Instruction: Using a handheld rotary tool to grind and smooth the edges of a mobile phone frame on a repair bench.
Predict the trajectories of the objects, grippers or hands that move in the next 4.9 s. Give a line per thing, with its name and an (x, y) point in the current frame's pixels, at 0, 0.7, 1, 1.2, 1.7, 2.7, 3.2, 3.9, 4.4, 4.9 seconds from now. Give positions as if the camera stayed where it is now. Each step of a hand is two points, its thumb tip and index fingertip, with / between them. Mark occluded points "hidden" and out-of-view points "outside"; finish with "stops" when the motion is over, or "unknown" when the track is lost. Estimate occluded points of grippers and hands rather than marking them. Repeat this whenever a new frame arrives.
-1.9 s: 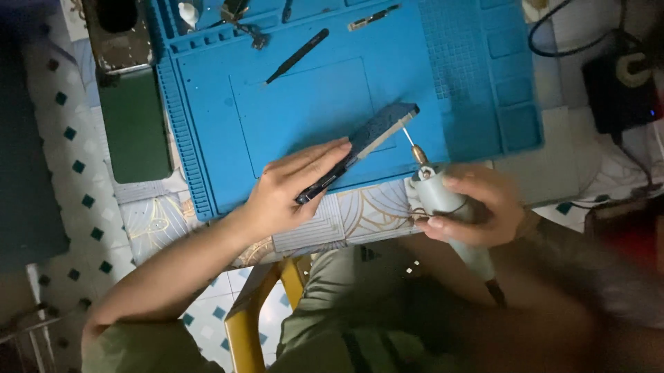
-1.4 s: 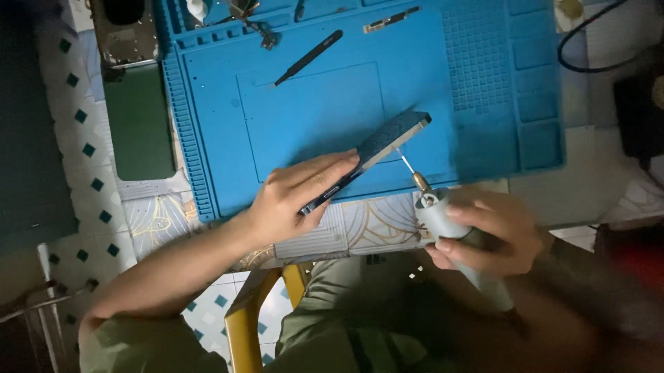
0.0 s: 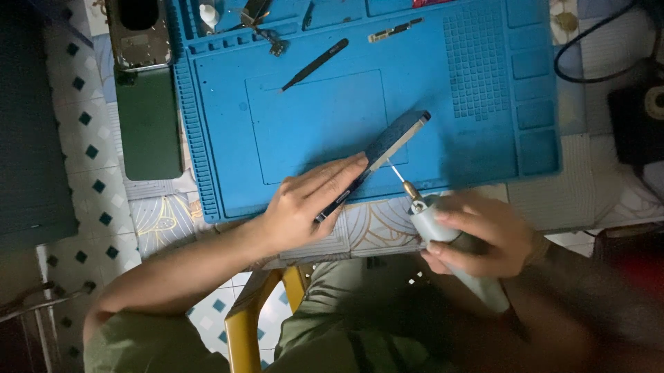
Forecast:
gray handheld rotary tool: (456, 249) (457, 249) (455, 245) (456, 245) (454, 250) (457, 246) (458, 246) (500, 184) (529, 197) (524, 193)
dark blue phone frame: (373, 163) (372, 163) (374, 164) (374, 164) (373, 164) (373, 165) (372, 166) (382, 186) (386, 181) (385, 170)
left hand: (347, 189)/(370, 165) (348, 192)/(368, 164) (353, 192)/(369, 166) (354, 192)/(370, 166) (355, 193)/(371, 166) (355, 196)/(370, 165) (354, 199)/(370, 166) (367, 232)/(386, 194) (381, 248)/(394, 201) (378, 217)/(388, 197)
right hand: (434, 248)/(436, 251) (434, 255)/(434, 257) (433, 245)/(430, 253) (428, 249)/(430, 249) (424, 257)/(425, 259) (434, 252)/(432, 250) (432, 251)/(432, 247) (459, 156)/(501, 151) (502, 190)/(525, 163) (516, 207)/(517, 167)

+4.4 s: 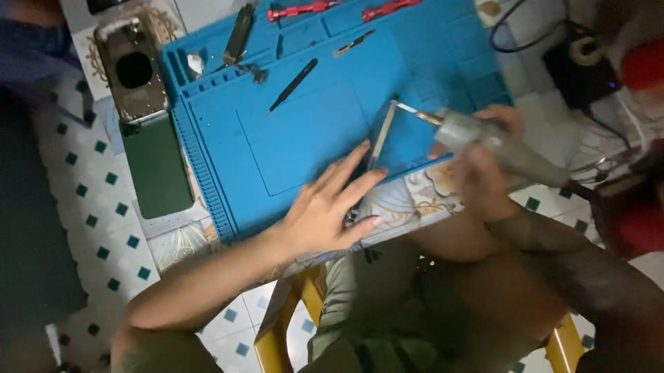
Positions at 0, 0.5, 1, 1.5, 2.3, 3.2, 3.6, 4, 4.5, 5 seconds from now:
left hand: (382, 217)/(384, 175) (374, 196)/(378, 174) (371, 196)/(380, 176) stops
right hand: (471, 147)/(484, 121) (485, 157)/(479, 127) (487, 153)/(477, 120) (477, 162)/(476, 125) (479, 152)/(473, 122) (471, 158)/(469, 124) (475, 159)/(470, 122) (473, 159)/(474, 121) (475, 152)/(468, 121) (475, 159)/(474, 123)

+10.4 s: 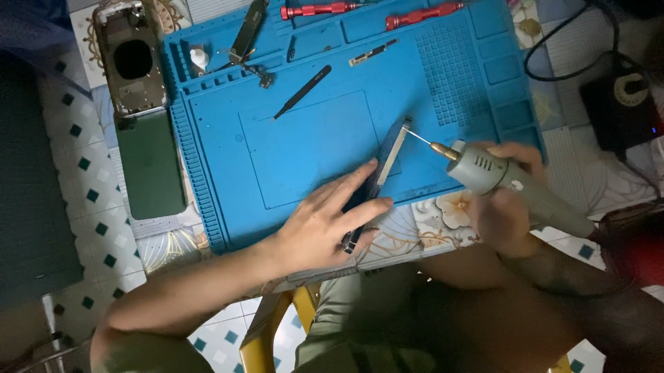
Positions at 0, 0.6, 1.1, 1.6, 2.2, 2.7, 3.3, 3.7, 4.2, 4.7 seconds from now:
right hand: (496, 199)/(497, 156) (500, 193)/(499, 154) (502, 194)/(500, 156) (483, 189)/(494, 158) (500, 198)/(500, 158) (503, 200)/(501, 158) (502, 196)/(504, 157) (501, 195)/(504, 158) (522, 206)/(501, 157) (505, 198)/(505, 158)

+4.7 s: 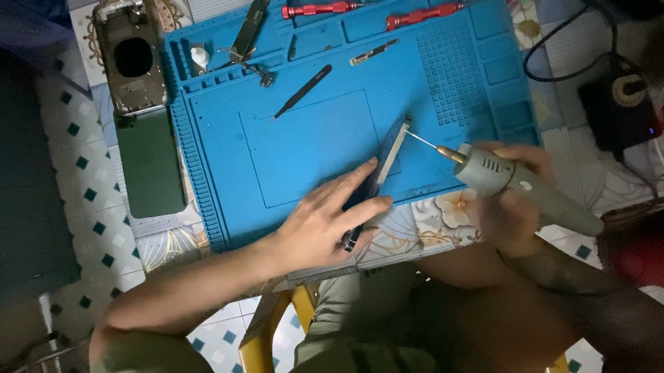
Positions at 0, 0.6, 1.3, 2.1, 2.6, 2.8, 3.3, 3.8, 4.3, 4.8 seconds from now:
gray handheld rotary tool: (519, 184) (518, 188) (520, 187) (517, 189) (516, 191) (515, 192) (515, 194) stops
right hand: (505, 197)/(505, 157) (501, 200)/(501, 159) (502, 201)/(504, 159) (500, 204)/(502, 163) (505, 204)/(501, 163) (500, 206)/(499, 166) (497, 205)/(494, 162) (497, 207)/(496, 167) (493, 207)/(495, 168) (495, 212)/(494, 169)

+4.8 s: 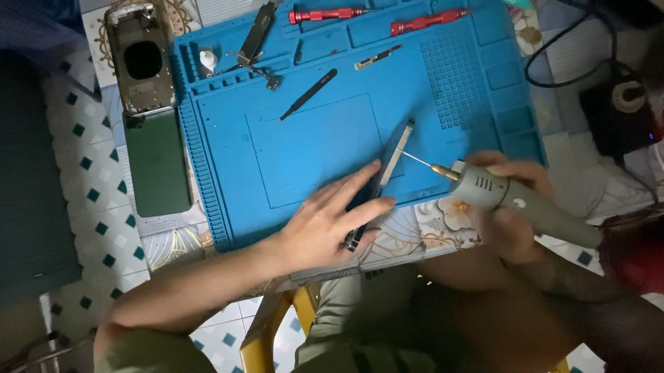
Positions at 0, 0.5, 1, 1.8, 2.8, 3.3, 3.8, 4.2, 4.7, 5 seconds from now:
gray handheld rotary tool: (516, 200) (515, 200) (514, 202) (513, 203) (511, 209) (509, 212) (508, 215) (508, 218) stops
right hand: (497, 213)/(496, 172) (496, 209)/(494, 171) (498, 216)/(494, 175) (496, 217)/(494, 177) (492, 223)/(488, 182) (491, 226)/(490, 188) (495, 230)/(487, 188) (491, 229)/(484, 193) (489, 235)/(482, 194) (487, 237)/(481, 195)

